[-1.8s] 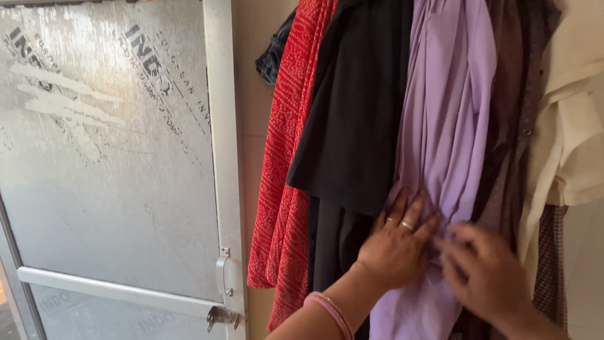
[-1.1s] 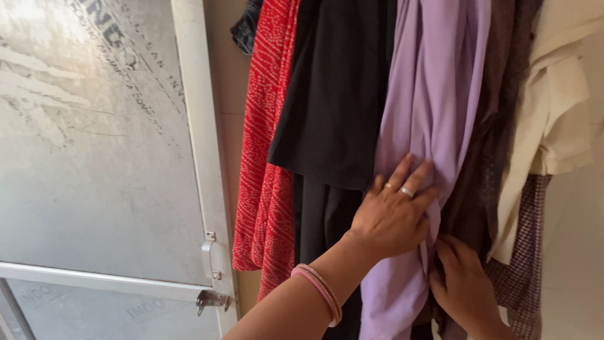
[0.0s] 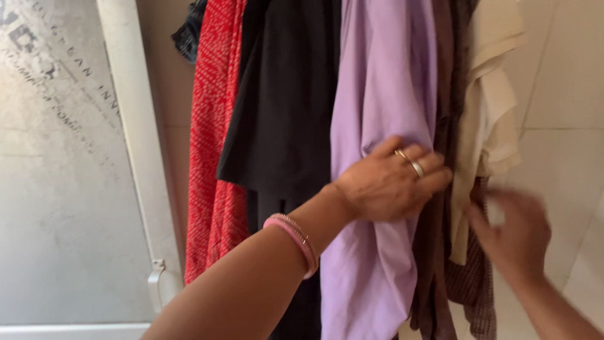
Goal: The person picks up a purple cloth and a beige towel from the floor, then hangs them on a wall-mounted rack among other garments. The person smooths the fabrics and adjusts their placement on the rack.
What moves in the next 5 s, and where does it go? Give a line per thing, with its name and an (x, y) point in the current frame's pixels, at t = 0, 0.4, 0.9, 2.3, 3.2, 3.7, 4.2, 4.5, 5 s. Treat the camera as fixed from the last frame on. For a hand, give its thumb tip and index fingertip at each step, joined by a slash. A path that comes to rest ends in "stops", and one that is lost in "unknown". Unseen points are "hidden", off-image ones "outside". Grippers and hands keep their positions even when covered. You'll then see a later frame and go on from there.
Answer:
left hand: (424, 198)/(443, 170) (422, 182)/(427, 150) (408, 239)/(418, 212) (379, 307)/(382, 284) (366, 311)/(375, 277) outside/(335, 335) outside outside outside
right hand: (465, 205)/(484, 194) (436, 154)/(459, 125) (407, 242)/(454, 194) (411, 203)/(422, 160) (409, 251)/(395, 236) (354, 303)/(341, 278) outside outside outside

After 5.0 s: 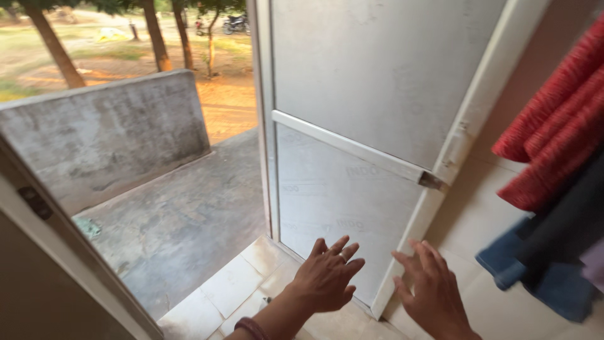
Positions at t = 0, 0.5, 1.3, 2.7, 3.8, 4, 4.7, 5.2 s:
beige towel with dark stripes: (264, 304) (264, 304) (264, 304) (281, 281) (290, 284) (299, 269) (369, 225) (443, 222)
left hand: (350, 291)/(358, 263) (319, 273)/(319, 250) (264, 287)/(268, 277) (251, 280)/(251, 279) (271, 255)/(269, 254) (280, 242)/(280, 243) (351, 200)/(355, 198) (470, 142)/(478, 145)
right hand: (397, 281)/(395, 252) (354, 263)/(349, 244) (290, 287)/(288, 277) (281, 283)/(284, 277) (309, 270)/(313, 272) (314, 253)/(316, 255) (396, 205)/(391, 188) (500, 222)/(509, 205)

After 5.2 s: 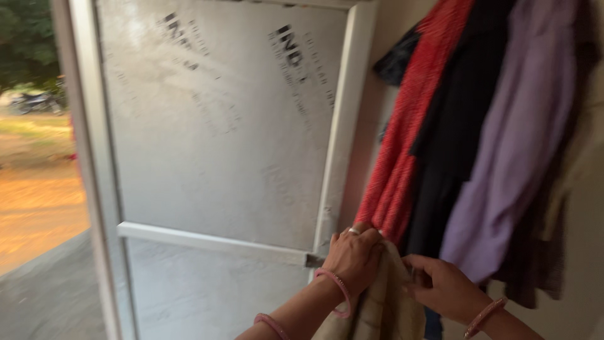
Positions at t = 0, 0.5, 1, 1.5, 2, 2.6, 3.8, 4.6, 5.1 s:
beige towel with dark stripes: (379, 302) (520, 261) outside outside outside outside outside outside outside
left hand: (378, 246)/(380, 245) (510, 199)/(509, 199) outside/(603, 177) outside (592, 167)/(583, 157) outside outside outside outside
right hand: (402, 288)/(399, 273) (535, 227)/(534, 233) outside outside outside outside outside outside outside

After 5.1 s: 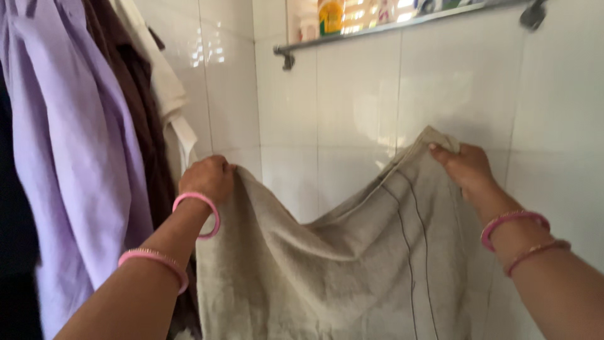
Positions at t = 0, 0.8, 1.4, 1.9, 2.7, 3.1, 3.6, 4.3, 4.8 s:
beige towel with dark stripes: (335, 269) (330, 320) (344, 323) (352, 319) (332, 326) (339, 308) (336, 289) (342, 272) (340, 288)
left hand: (233, 165)/(226, 169) (225, 208)/(215, 211) (224, 226)/(214, 226) (225, 226)/(215, 227) (236, 211)/(231, 212) (289, 222)/(283, 222) (336, 219)/(333, 225) (307, 217)/(304, 222) (252, 242)/(245, 235)
right hand: (431, 146)/(439, 156) (471, 206)/(484, 220) (488, 206)/(507, 221) (505, 191)/(512, 206) (421, 173)/(425, 190) (374, 173)/(378, 191) (338, 180)/(333, 199) (369, 170)/(361, 181) (355, 165)/(355, 169)

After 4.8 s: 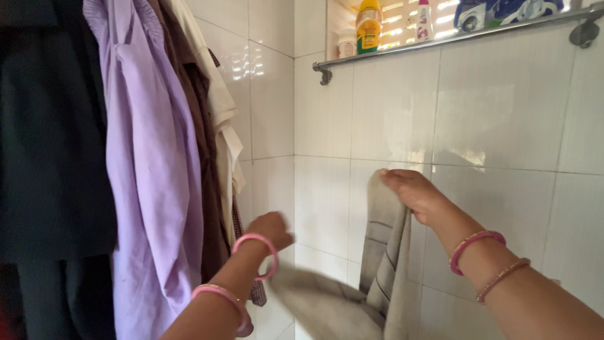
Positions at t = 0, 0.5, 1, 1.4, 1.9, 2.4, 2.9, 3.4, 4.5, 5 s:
beige towel with dark stripes: (368, 283) (372, 268) (358, 251) (359, 237) (356, 224) (418, 222) (460, 178) (468, 155) (449, 77) (455, 75)
left hand: (291, 238)/(284, 233) (363, 181)/(359, 181) (315, 136)/(309, 139) (252, 123)/(249, 130) (242, 123)/(240, 134) (407, 164)/(397, 157) (455, 114)/(443, 121) (451, 96)/(442, 106) (402, 53)/(404, 51) (406, 90)/(404, 77)
right hand: (383, 173)/(381, 178) (369, 189)/(366, 189) (403, 230)/(414, 231) (429, 182)/(433, 175) (461, 147)/(467, 150) (437, 122)/(429, 127) (469, 139)/(481, 117) (507, 143)/(505, 142) (452, 33)/(452, 4) (431, 33)/(433, 17)

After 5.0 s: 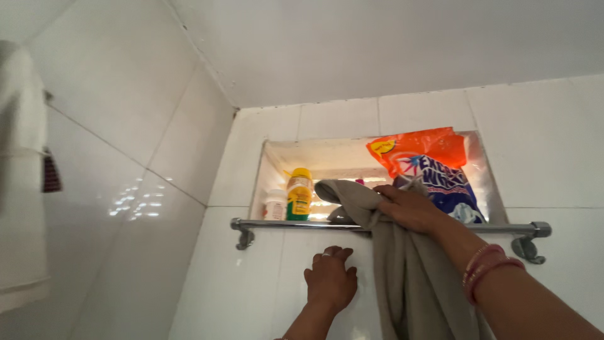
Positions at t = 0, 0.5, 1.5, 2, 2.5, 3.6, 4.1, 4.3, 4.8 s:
beige towel with dark stripes: (415, 264) (413, 287) (414, 299) (429, 297) (436, 318) (418, 328) (431, 324) (428, 323) (405, 309)
left hand: (352, 273)/(348, 253) (362, 272)/(352, 235) (378, 299)/(369, 305) (338, 326)/(330, 330) (363, 332)/(352, 317) outside outside outside (342, 338)/(345, 325)
right hand: (381, 204)/(378, 189) (374, 214)/(388, 222) (432, 268)/(460, 256) (459, 200)/(467, 200) (464, 244)/(481, 225) (445, 314)/(443, 307) (440, 230)/(463, 207) (434, 253)/(457, 224) (433, 306)/(428, 259)

